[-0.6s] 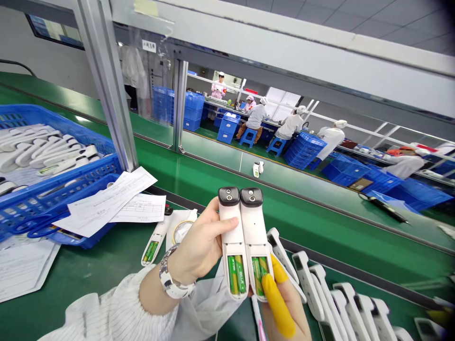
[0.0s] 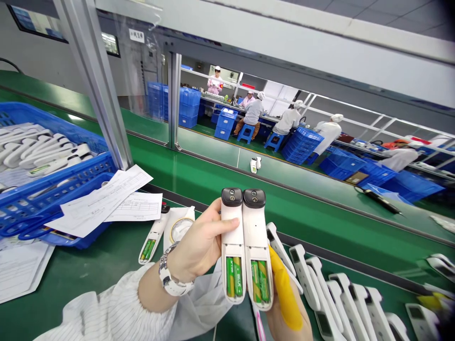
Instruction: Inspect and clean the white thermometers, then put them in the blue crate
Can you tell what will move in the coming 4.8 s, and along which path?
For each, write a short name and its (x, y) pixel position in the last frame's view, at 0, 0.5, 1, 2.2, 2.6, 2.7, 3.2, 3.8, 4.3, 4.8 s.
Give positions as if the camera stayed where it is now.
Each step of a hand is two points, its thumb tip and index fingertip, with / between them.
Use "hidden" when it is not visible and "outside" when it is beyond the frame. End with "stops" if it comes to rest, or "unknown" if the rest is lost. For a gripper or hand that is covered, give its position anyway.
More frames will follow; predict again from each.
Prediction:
white thermometer: (232, 244) (239, 252) (221, 235) (275, 295) outside outside outside (258, 302) (246, 304) (240, 326)
white thermometer: (257, 246) (264, 256) (278, 249) (273, 251) outside outside (320, 321) (265, 271) (266, 283) (269, 299)
left hand: (241, 219)/(240, 201) (254, 240)/(252, 207) (230, 206)/(224, 187) outside outside outside (284, 324)/(289, 291) (279, 275)/(279, 264) (282, 280)/(279, 268) (293, 329)/(294, 297)
right hand: (276, 272)/(264, 248) (252, 277)/(251, 253) (278, 269)/(269, 250) (291, 278)/(272, 279) outside outside (294, 334)/(304, 304) (249, 318)/(259, 274) (271, 291)/(262, 272) (261, 293)/(256, 288)

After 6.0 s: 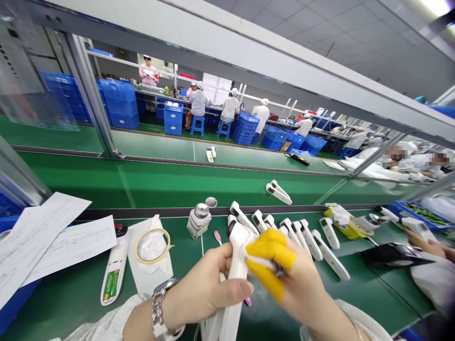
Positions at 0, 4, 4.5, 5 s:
white thermometer: (277, 195) hidden (179, 232) (177, 248)
white thermometer: (282, 191) hidden hidden (197, 236)
white cleaning cloth: (260, 260) hidden hidden (229, 254)
left hand: (258, 282)/(257, 264) (105, 212)/(133, 197) (155, 198)/(188, 199) (164, 201)/(189, 195)

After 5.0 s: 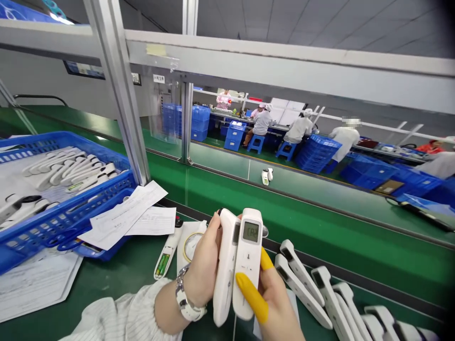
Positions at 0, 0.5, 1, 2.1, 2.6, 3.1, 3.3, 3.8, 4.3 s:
white thermometer: (225, 265) (225, 272) (224, 273) (226, 266) (227, 256) (231, 261) (228, 261) (232, 260) (229, 255)
white thermometer: (247, 263) (251, 267) (251, 267) (245, 255) (246, 256) (252, 255) (248, 256) (253, 249) (251, 250)
left hand: (222, 214)/(243, 216) (227, 227)/(238, 216) (222, 226)/(237, 214) (231, 228)/(218, 209) (226, 226)/(216, 207) (240, 237)/(254, 225) (246, 238)/(253, 233) (233, 221)/(242, 214) (235, 224)/(236, 217)
right hand: (236, 277)/(237, 243) (236, 285)/(241, 243) (237, 284)/(239, 249) (235, 285)/(231, 267) (220, 287)/(240, 244) (236, 286)/(239, 254) (232, 291)/(241, 247) (252, 275)/(261, 245) (248, 267)/(254, 238)

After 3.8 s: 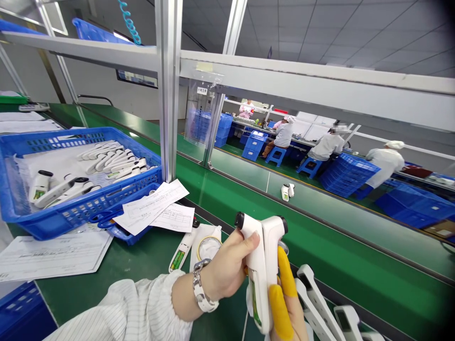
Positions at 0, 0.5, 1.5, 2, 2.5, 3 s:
white thermometer: (256, 270) (253, 264) (258, 262) (259, 263) (261, 263) (245, 257)
white thermometer: (273, 265) (272, 265) (278, 267) (278, 269) (281, 272) (280, 267)
left hand: (260, 231)/(268, 226) (263, 234)/(263, 227) (263, 242)/(268, 224) (264, 244)/(267, 223) (265, 241)/(266, 221) (245, 219)/(246, 206)
right hand: (270, 292)/(282, 263) (269, 282)/(275, 253) (275, 271)/(282, 244) (270, 278)/(280, 250) (272, 279)/(286, 252) (292, 275)/(287, 252)

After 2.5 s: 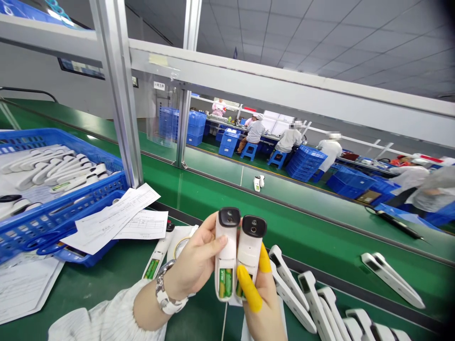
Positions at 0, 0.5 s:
white thermometer: (227, 254) (215, 251)
left hand: (229, 232)/(231, 213) (212, 214)/(215, 201)
right hand: (240, 266)/(254, 238) (257, 258)/(254, 238)

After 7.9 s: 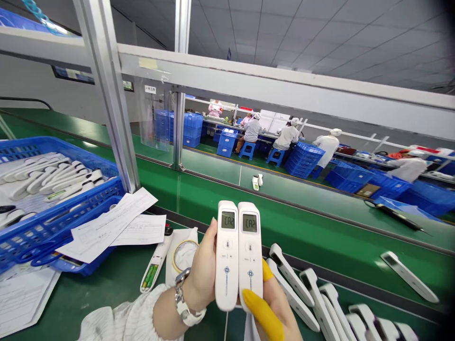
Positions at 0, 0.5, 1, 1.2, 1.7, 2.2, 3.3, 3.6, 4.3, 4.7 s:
white thermometer: (227, 256) (227, 255) (227, 246) (229, 247) (232, 255) (235, 256) (231, 255) (231, 254) (231, 247) (235, 245)
white thermometer: (250, 256) (249, 255) (245, 251) (246, 248) (247, 253) (254, 256) (253, 255) (255, 254) (253, 247) (257, 245)
left hand: (217, 220)/(252, 235) (218, 220)/(249, 236) (230, 235)/(223, 216) (235, 241)/(221, 217) (232, 233)/(234, 216) (240, 233)/(239, 223) (239, 235)/(238, 215) (239, 243)/(237, 219) (223, 218)/(234, 210) (233, 223)/(237, 211)
right hand: (250, 291)/(245, 256) (243, 291)/(239, 257) (240, 295)/(236, 278) (240, 294)/(235, 274) (243, 289)/(238, 271) (244, 281)/(261, 244) (263, 272)/(256, 249) (260, 283)/(260, 254) (269, 254)/(258, 237) (262, 254)/(261, 233)

